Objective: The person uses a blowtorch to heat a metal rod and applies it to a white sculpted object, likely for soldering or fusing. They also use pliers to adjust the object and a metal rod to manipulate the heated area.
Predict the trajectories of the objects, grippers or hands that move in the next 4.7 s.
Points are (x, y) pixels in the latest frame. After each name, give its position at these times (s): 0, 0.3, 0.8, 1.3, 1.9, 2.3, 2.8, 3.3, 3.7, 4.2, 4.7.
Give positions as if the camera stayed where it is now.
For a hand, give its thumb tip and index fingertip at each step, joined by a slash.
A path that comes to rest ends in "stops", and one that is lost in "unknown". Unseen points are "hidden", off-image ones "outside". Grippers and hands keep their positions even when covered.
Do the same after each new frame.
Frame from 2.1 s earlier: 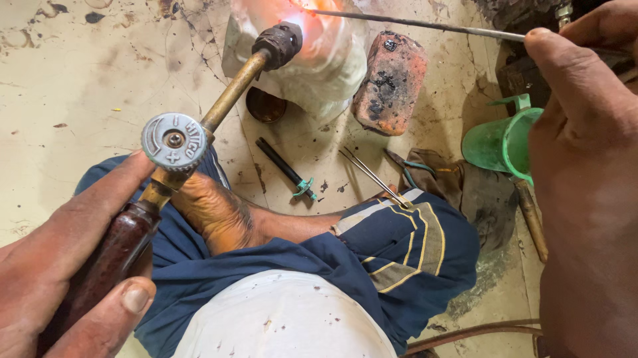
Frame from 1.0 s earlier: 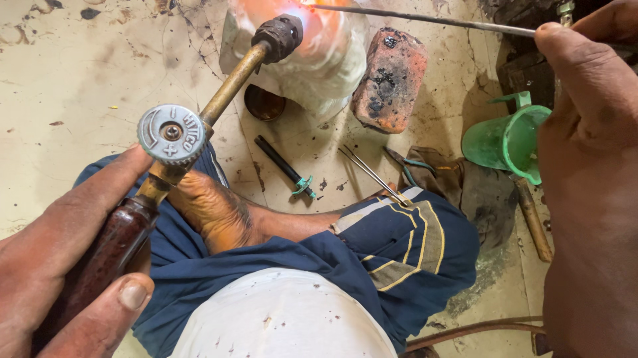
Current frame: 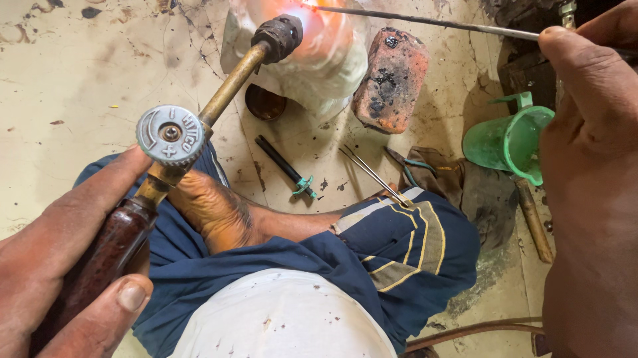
right hand: (579, 90)/(553, 68) (582, 89)/(554, 68) (577, 92)/(557, 71) (575, 92)/(555, 73) (576, 89)/(554, 71) (576, 90)/(554, 72) (569, 88)/(552, 70) (565, 84)/(552, 66) (566, 90)/(553, 70) (565, 80)/(555, 67) (566, 83)/(555, 68)

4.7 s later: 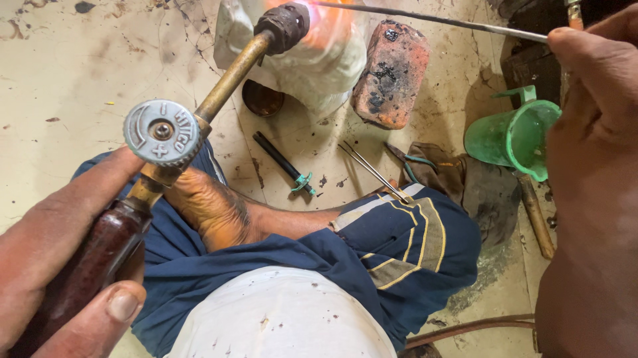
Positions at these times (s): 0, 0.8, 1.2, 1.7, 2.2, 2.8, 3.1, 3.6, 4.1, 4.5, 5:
brass blowtorch with dark red handle: (163, 164) (161, 163) (160, 164) (150, 172) (146, 187) (350, 238) (329, 244) (319, 212) (116, 204) (117, 178) (131, 154)
thin metal rod: (461, 23) (466, 21) (469, 21) (483, 47) (406, 155) (398, 151) stops
left hand: (135, 272)/(118, 165) (135, 272)/(116, 166) (135, 272)/(117, 163) (134, 274)/(111, 167) (129, 311)/(109, 173) (301, 277)/(328, 234) (299, 271)/(324, 229) (274, 246)/(290, 198) (160, 210)/(161, 174) (139, 209)/(135, 184) (152, 202)/(143, 176)
right hand: (576, 74)/(565, 58) (578, 84)/(569, 65) (575, 84)/(564, 67) (602, 114)/(576, 106) (420, 212)/(418, 198) (351, 286)/(364, 239) (339, 284)/(320, 247) (314, 245)/(314, 215) (490, 209)/(507, 202) (491, 211)/(487, 212) (500, 219)/(502, 220)

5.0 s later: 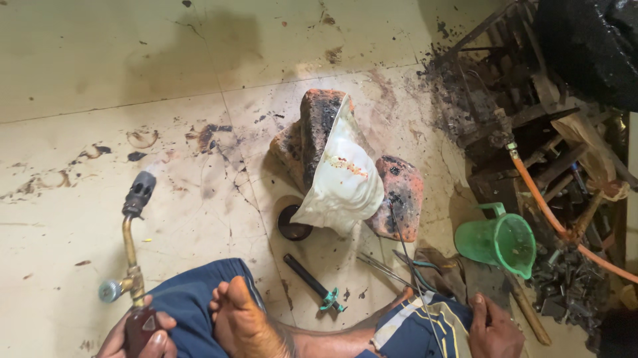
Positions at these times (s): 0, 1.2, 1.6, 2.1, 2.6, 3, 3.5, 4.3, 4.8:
brass blowtorch with dark red handle: (136, 283) (106, 291) (113, 285) (121, 283) (119, 287) (123, 287) (125, 283) (131, 278) (134, 279)
thin metal rod: (410, 264) (432, 206) (429, 196) stops
white sculpted metal face mask: (341, 174) (341, 174) (341, 174) (341, 174) (341, 174) (326, 177) (322, 167) (302, 151) (341, 165)
teal-handled pliers: (414, 266) (414, 266) (406, 263) (463, 271) (334, 275) (330, 267) (331, 251) (333, 249) (438, 233)
left hand: (158, 335)/(146, 305) (130, 334)/(125, 326) (135, 333)/(132, 321) (144, 328)/(143, 317) (143, 332)/(139, 317) (142, 335)/(136, 306) (144, 333)/(140, 307) (151, 327)/(143, 298) (153, 328)/(150, 302)
right hand: (478, 298)/(479, 298) (431, 227)/(437, 223) (404, 262)/(407, 261) (456, 253)/(453, 257) (322, 262)/(312, 272) (317, 252)/(309, 266) (314, 238)/(303, 261) (306, 242)/(300, 258) (414, 223)/(410, 228)

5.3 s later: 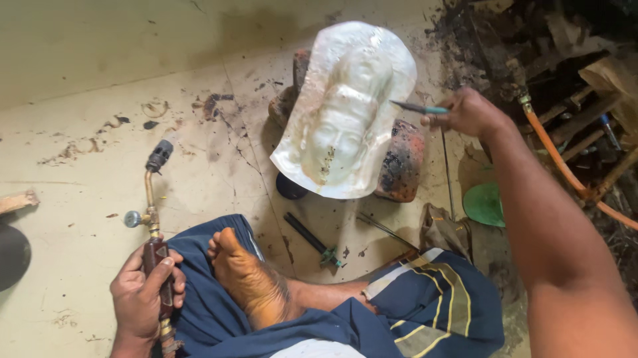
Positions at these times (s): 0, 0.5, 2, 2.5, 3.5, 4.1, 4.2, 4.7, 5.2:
white sculpted metal face mask: (346, 111) (331, 102) (324, 109) (324, 109) (324, 109) (324, 109) (324, 109) (318, 111) (382, 136)
teal-handled pliers: (419, 108) (400, 79) (385, 81) (475, 163) (368, 224) (358, 185) (355, 182) (349, 186) (352, 212)
right hand: (423, 119)/(430, 121) (403, 92)/(408, 84) (398, 84)/(398, 95) (485, 198)/(471, 207) (385, 236)/(371, 244) (364, 195)/(362, 206) (360, 191)/(359, 203) (349, 192)/(352, 206) (347, 217)/(342, 224)

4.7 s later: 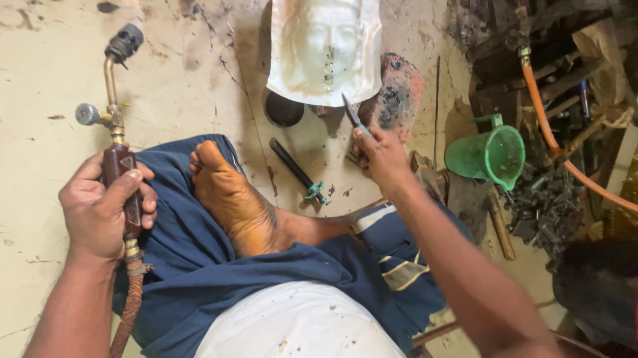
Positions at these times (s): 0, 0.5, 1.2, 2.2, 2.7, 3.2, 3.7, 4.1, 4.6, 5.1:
brass blowtorch with dark red handle: (116, 121) (120, 118) (119, 115) (116, 121) (105, 122) (97, 121) (104, 126) (129, 136) (280, 206) (276, 197)
white sculpted metal face mask: (325, 32) (397, 71) (407, 67) (351, 25) (326, 20) (329, 33) (316, 29) stops
teal-handled pliers: (356, 121) (356, 149) (359, 128) (359, 129) (355, 118) (356, 123) (362, 148) (342, 176) (322, 163) (322, 163)
left hand: (137, 168)/(136, 158) (140, 169)/(136, 154) (138, 166)/(132, 143) (137, 170)/(135, 158) (127, 174)/(127, 160) (120, 176)/(116, 154) (126, 179)/(124, 157) (150, 193)/(153, 184) (262, 265)/(258, 219) (263, 270)/(258, 238)
right hand: (355, 127)/(355, 143) (351, 154)/(344, 161) (368, 134)/(351, 141) (364, 147)/(362, 164) (358, 134)/(358, 142) (363, 136)/(357, 146) (368, 162)/(364, 176) (338, 187)/(351, 181) (264, 225)/(280, 190) (265, 192)/(256, 158)

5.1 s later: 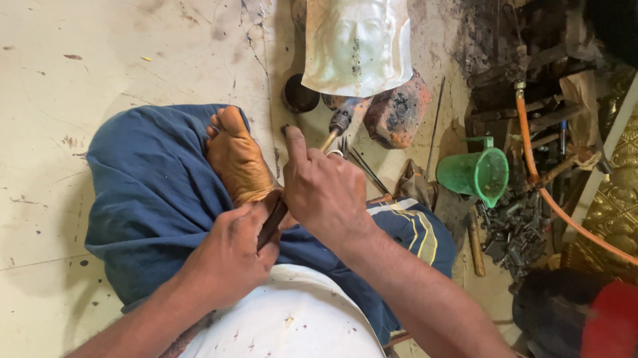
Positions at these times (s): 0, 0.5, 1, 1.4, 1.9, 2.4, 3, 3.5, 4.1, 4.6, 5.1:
left hand: (278, 240)/(277, 209) (273, 243)/(268, 211) (279, 238)/(281, 208) (280, 236)/(284, 196) (269, 224)/(277, 186) (272, 229)/(278, 179) (275, 227)/(275, 176) (275, 228)/(280, 186) (275, 231)/(279, 172) stops
right hand: (295, 164)/(294, 129) (293, 167)/(289, 133) (293, 164)/(292, 141) (294, 166)/(292, 139) (279, 179)/(302, 139) (284, 179)/(301, 148) (283, 172)/(295, 139) (280, 176)/(298, 140) (289, 171)/(302, 141) stops

